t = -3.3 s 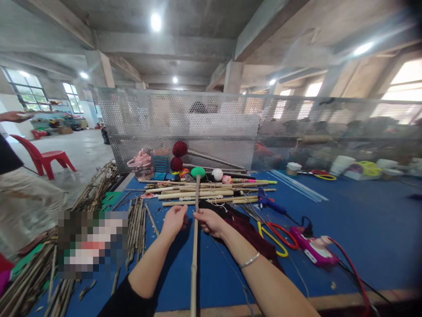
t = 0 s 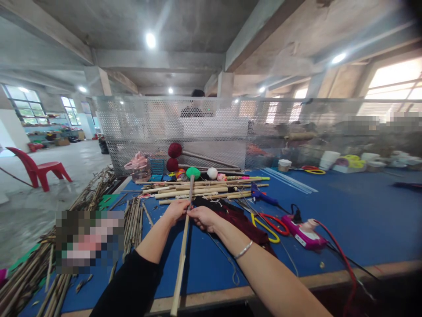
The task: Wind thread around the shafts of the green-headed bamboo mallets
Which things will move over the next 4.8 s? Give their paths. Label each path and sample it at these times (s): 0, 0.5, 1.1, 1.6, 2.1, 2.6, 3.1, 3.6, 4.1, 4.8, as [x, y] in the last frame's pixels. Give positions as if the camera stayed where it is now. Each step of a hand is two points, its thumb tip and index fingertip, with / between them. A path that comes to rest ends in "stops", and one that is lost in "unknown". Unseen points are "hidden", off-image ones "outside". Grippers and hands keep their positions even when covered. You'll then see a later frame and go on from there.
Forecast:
thin gray thread: [223, 250] [222, 245] [220, 247] [221, 244] [221, 246] [219, 245] [219, 241] [220, 242] stops
right hand: [187, 211]/[194, 216] [190, 206]/[193, 212] [189, 209]/[193, 213] [190, 209]/[196, 213] [190, 209]/[195, 212] [189, 206]/[192, 211] [190, 205]/[194, 211] [187, 210]/[191, 214] [193, 210]/[192, 203] [193, 199]/[190, 200]

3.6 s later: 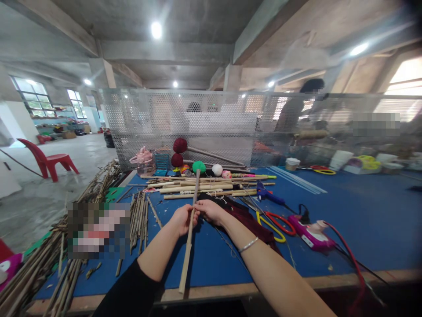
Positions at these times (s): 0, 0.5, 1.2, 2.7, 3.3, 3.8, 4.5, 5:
green-headed bamboo mallet: [193, 216] [196, 217] [197, 214] [204, 216] [196, 211] [197, 217] [200, 214] [195, 212]
thin gray thread: [224, 239] [225, 237] [228, 238] [235, 235] [229, 230] [229, 235] [228, 232] [222, 229]
right hand: [192, 205]/[196, 210] [198, 206]/[197, 199] [199, 195]/[195, 196] [204, 201]/[206, 201] [201, 200]/[204, 202] [200, 207]/[200, 209] [198, 201]/[199, 206] [198, 201]/[198, 206]

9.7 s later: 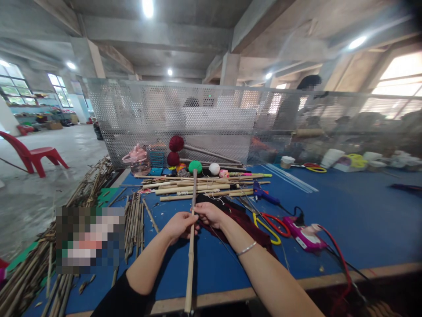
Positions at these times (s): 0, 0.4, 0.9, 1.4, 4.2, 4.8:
green-headed bamboo mallet: [193, 222] [194, 220] [196, 221] [196, 221] [184, 220] [184, 219]
left hand: [199, 214]/[198, 220] [198, 213]/[198, 217] [200, 215]/[199, 220] [202, 214]/[200, 219] [190, 212]/[188, 215] [190, 212]/[188, 216]

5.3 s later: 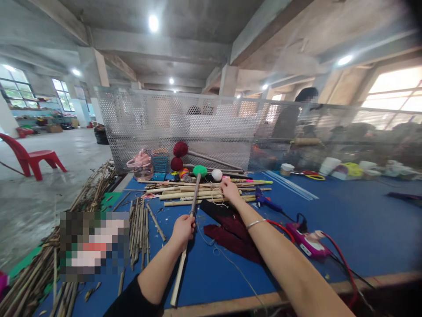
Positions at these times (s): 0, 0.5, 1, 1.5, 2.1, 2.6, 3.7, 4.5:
green-headed bamboo mallet: [189, 225] [189, 224] [193, 224] [192, 225] [197, 224] [202, 228] stops
left hand: [195, 218]/[193, 222] [195, 217]/[193, 222] [199, 217]/[197, 222] [198, 218]/[199, 224] [202, 215]/[203, 218] [210, 219]/[204, 225] [210, 221]/[207, 226] [208, 222]/[207, 227]

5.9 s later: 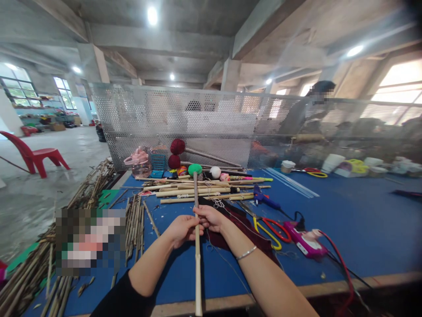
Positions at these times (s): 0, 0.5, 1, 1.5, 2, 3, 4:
green-headed bamboo mallet: [197, 225] [196, 225] [197, 225] [197, 225] [197, 225] [196, 207] [196, 203]
thin gray thread: [211, 246] [212, 245] [213, 246] [214, 246] [214, 245] [209, 234] [210, 232]
left hand: [203, 219]/[200, 225] [203, 219]/[199, 224] [202, 218]/[201, 224] [203, 218]/[202, 223] [203, 218]/[201, 224] [180, 159]/[172, 154] [182, 147]/[174, 140]

